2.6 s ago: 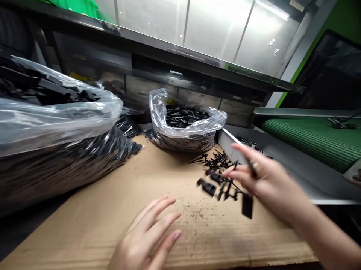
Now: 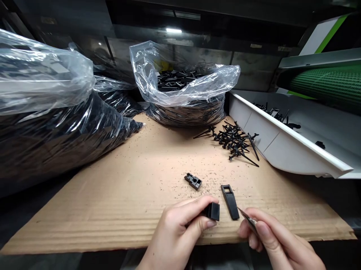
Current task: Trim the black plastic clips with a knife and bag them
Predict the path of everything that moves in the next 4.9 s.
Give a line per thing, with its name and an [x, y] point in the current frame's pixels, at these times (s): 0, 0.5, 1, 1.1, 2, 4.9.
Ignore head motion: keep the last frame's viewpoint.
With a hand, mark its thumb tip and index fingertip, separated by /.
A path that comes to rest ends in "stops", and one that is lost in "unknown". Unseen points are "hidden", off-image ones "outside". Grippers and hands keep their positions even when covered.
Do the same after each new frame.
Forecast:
small trimming knife: hidden [226, 215] [235, 222] [244, 212] [225, 215] hidden
chunky black plastic clip: [212, 211] [213, 215] [213, 211] [219, 219] [210, 212] [209, 212]
left hand: [212, 218]/[225, 204] [211, 220]/[227, 209] [215, 218]/[227, 208] [217, 227]/[229, 221] [212, 214]/[220, 212] [216, 225]/[218, 209]

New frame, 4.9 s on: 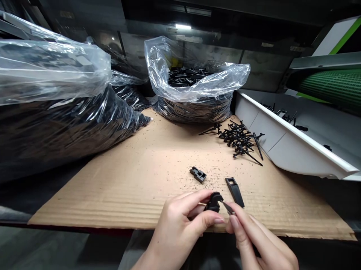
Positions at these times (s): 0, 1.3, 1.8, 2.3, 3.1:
small trimming knife: hidden [239, 202] [232, 206] [224, 210] [243, 231]
left hand: [220, 213]/[223, 200] [210, 207]/[219, 198] [206, 200]/[220, 203] [207, 200]/[221, 210] [210, 206]/[219, 198]

